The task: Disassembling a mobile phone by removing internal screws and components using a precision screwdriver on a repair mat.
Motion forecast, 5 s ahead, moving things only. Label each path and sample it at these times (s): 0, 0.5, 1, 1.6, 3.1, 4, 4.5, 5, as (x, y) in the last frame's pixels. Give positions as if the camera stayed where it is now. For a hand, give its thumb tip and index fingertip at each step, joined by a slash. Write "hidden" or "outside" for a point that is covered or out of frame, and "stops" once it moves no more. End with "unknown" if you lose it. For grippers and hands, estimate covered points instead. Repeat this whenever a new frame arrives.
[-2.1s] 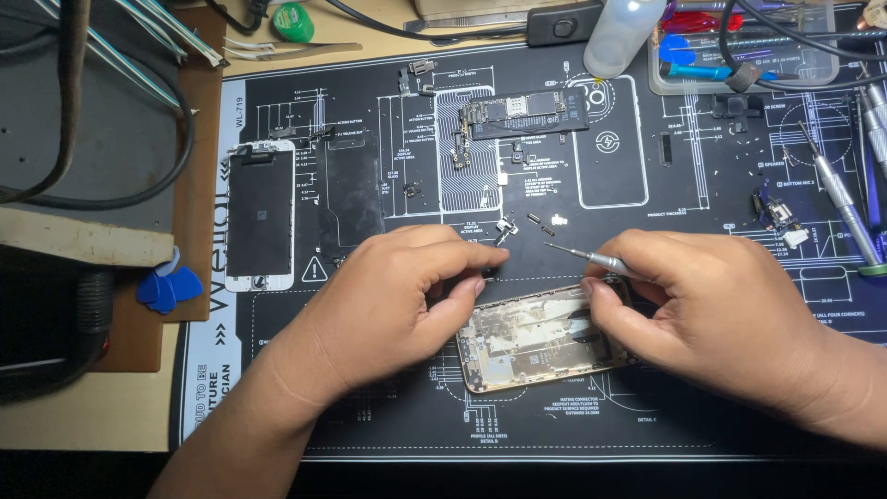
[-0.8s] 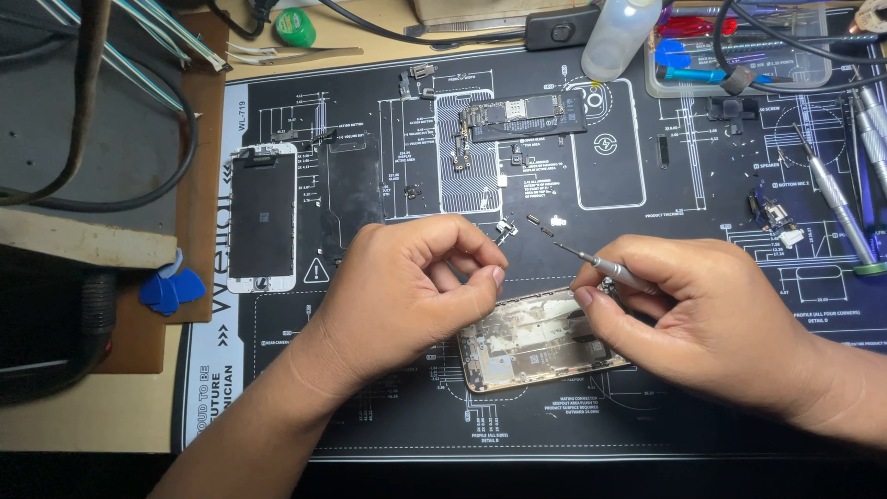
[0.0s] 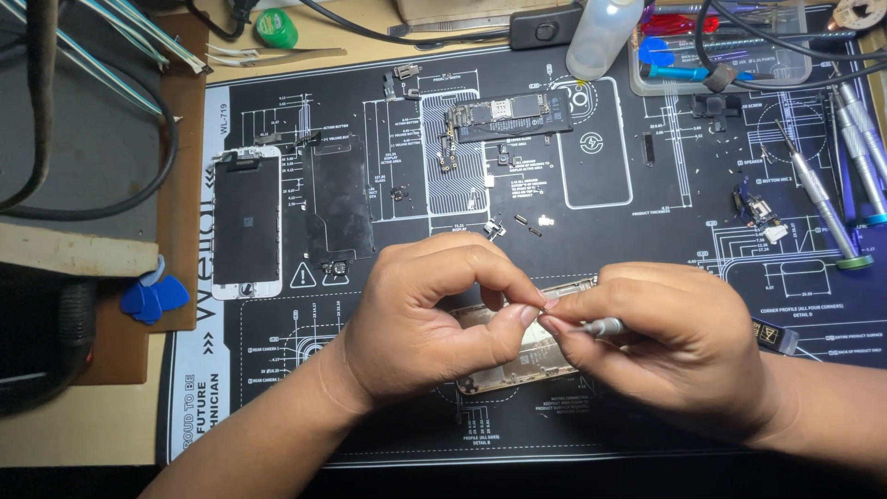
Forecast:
silver precision screwdriver with red cap: (601, 327) (589, 360) (615, 314) (627, 343) (624, 246) (577, 274) (581, 281) (567, 299)
gold phone back housing: (534, 349) (534, 349) (534, 349) (534, 349) (534, 349) (543, 333) (539, 330) (535, 333)
left hand: (529, 305)/(534, 303) (523, 302)/(521, 304) (523, 310)/(516, 313) (522, 333)/(528, 316) (489, 294)/(490, 301) (500, 311)/(517, 291) (523, 301)/(521, 295) (514, 297)/(517, 288)
right hand: (555, 333)/(550, 312) (567, 315)/(547, 295) (553, 321)/(553, 309) (552, 358)/(556, 339) (573, 260)/(577, 258) (562, 293)/(560, 289) (556, 301)/(548, 292) (545, 309)/(525, 283)

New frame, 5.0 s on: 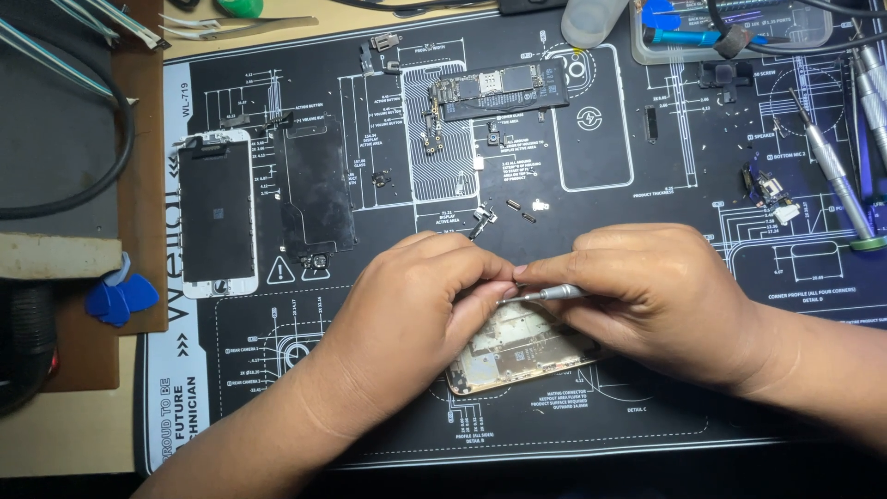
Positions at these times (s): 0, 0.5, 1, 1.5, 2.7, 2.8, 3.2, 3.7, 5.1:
silver precision screwdriver with red cap: (564, 292) (578, 282) (568, 285) (576, 267) (561, 263) (561, 264) (556, 268) (594, 242) (581, 211)
gold phone back housing: (529, 337) (526, 328) (530, 327) (532, 327) (521, 331) (520, 331) (519, 332) (528, 325) (518, 324)
left hand: (506, 291)/(509, 281) (487, 293)/(501, 277) (497, 303)/(503, 295) (502, 283)/(498, 308) (479, 300)/(467, 304) (486, 298)/(469, 297) (505, 294)/(481, 294) (499, 288)/(486, 295) (500, 284)/(477, 290)
right hand: (540, 302)/(519, 276) (608, 294)/(588, 269) (607, 288)/(552, 266) (560, 287)/(542, 260) (533, 284)/(566, 302) (530, 286)/(566, 302) (528, 289)/(569, 293) (565, 275)/(553, 264) (568, 235)/(626, 131)

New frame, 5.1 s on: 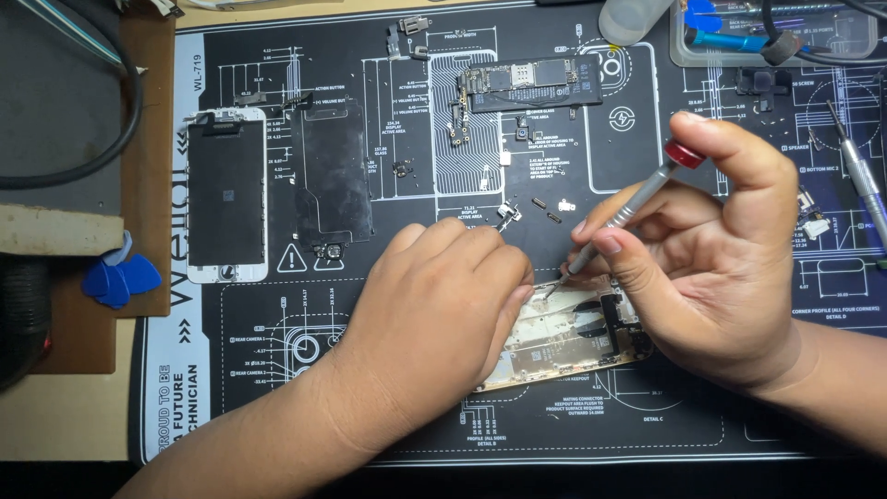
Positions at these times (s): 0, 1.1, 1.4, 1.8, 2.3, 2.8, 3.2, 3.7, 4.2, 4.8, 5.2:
silver precision screwdriver with red cap: (624, 216) (609, 218) (630, 206) (636, 172) (638, 172) (639, 172) (641, 172) (641, 171) (687, 237) (627, 274) (587, 313)
gold phone back housing: (557, 331) (556, 333) (557, 331) (554, 331) (554, 331) (554, 331) (554, 331) (554, 331) (549, 318) (520, 304) (507, 309)
left hand: (526, 286)/(502, 292) (525, 286)/(502, 292) (524, 287)/(504, 291) (523, 290)/(502, 294) (523, 287)/(500, 293) (522, 289)/(501, 294) (522, 288)/(498, 294) (523, 288)/(500, 293) (508, 274)/(481, 293) (468, 278)/(445, 291) (463, 280)/(433, 303)
right hand: (607, 240)/(681, 135) (594, 245)/(645, 147) (615, 222)/(679, 112) (624, 187)/(682, 81) (626, 186)/(692, 78) (627, 185)/(697, 79) (629, 184)/(700, 77) (626, 184)/(701, 79) (656, 238)/(679, 231) (610, 291)/(630, 274) (587, 330)/(582, 305)

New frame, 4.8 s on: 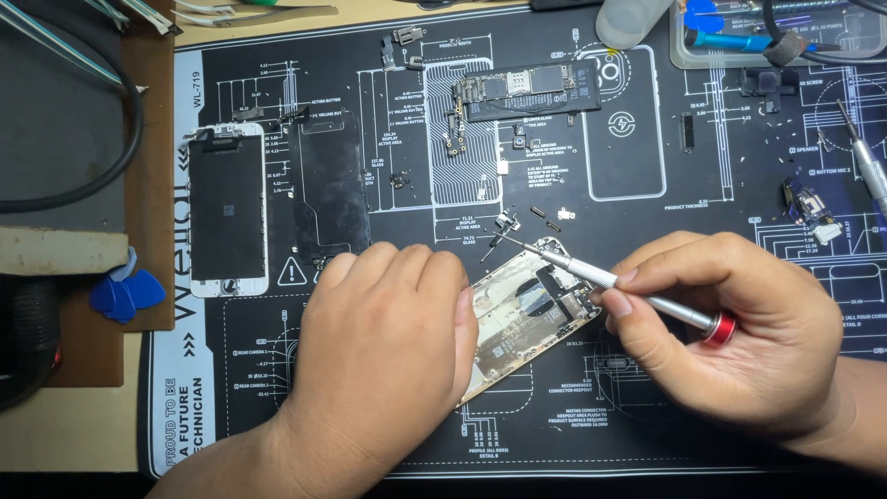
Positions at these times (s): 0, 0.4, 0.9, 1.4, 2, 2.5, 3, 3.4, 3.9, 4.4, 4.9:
silver precision screwdriver with red cap: (624, 287) (584, 325) (528, 313) (519, 315) (516, 314) (505, 310) (520, 321) (518, 322) (525, 328) (520, 323) (520, 322)
left hand: (464, 291)/(440, 304) (458, 292)/(429, 316) (455, 284)/(434, 321) (452, 287)/(433, 320) (456, 293)/(431, 323) (450, 299)/(438, 312) (451, 299)/(435, 311) (450, 298)/(435, 313) (452, 301)/(436, 309) (452, 309)/(443, 317) (459, 317)/(459, 315)
right hand: (607, 304)/(626, 286) (585, 342)/(579, 317) (582, 365)/(546, 306) (572, 362)/(536, 307) (566, 356)/(532, 305) (570, 343)/(523, 306) (538, 355)/(537, 329) (536, 354)/(535, 334) (549, 369)/(526, 338) (545, 355)/(542, 333) (554, 356)/(535, 313)

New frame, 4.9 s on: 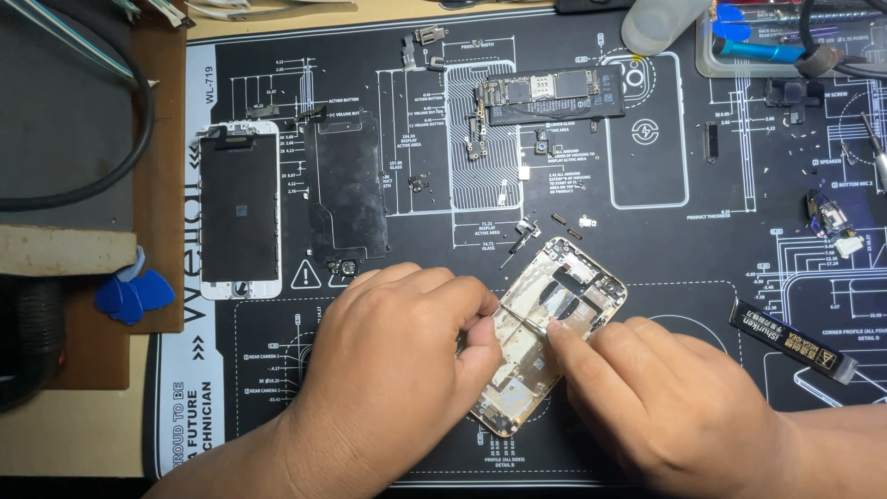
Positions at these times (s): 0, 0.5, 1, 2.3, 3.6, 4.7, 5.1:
silver precision screwdriver with red cap: (543, 331) (543, 333) (548, 335) (552, 334) (577, 299) (524, 273) (523, 273)
gold phone back housing: (543, 335) (546, 336) (545, 335) (543, 337) (529, 344) (513, 370) (513, 370)
left hand: (480, 325)/(479, 322) (484, 320)/(476, 330) (481, 320)/(474, 326) (477, 320)/(475, 327) (476, 322)/(475, 319) (424, 317)/(408, 324) (421, 299)/(425, 297)
right hand: (579, 368)/(559, 323) (585, 368)/(555, 326) (571, 365)/(563, 346) (581, 356)/(574, 340) (617, 329)/(603, 302) (565, 310)/(537, 268) (567, 310)/(536, 269)

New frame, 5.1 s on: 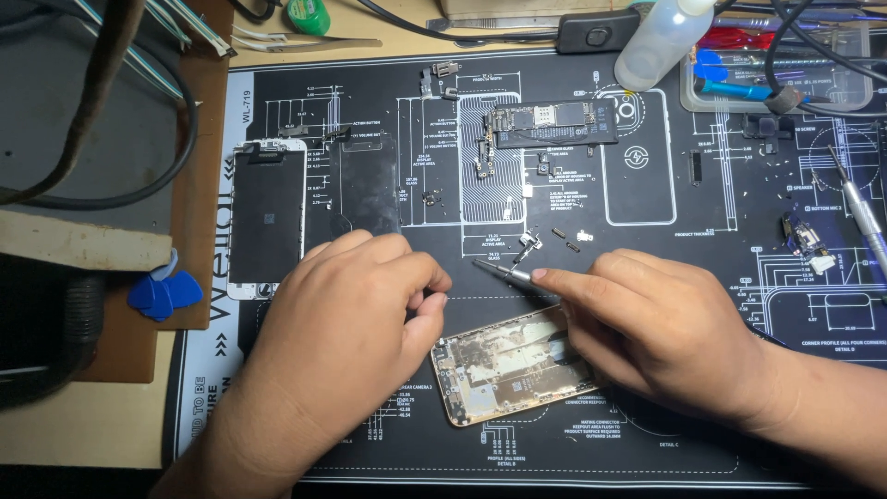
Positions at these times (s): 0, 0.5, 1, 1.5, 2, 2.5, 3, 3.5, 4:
silver precision screwdriver with red cap: (527, 279) (538, 300) (528, 301) (529, 301) (525, 302) (524, 302) (565, 290) (617, 285) (529, 356)
gold phone back housing: (517, 365) (517, 365) (517, 365) (517, 365) (517, 365) (517, 365) (526, 361) (531, 362) (477, 348)
left hand: (433, 300)/(436, 299) (466, 294)/(463, 281) (470, 296)/(467, 295) (460, 294)/(471, 298) (465, 296)/(469, 297) (467, 296)/(467, 290) (478, 322)/(477, 318) (513, 320)/(491, 328) (419, 323)/(433, 336)
right hand: (566, 313)/(539, 275) (581, 325)/(547, 290) (575, 326)/(544, 294) (575, 325)/(545, 295) (572, 325)/(543, 298) (569, 325)/(542, 297) (603, 308)/(578, 279) (640, 300)/(630, 265) (570, 384)/(543, 344)

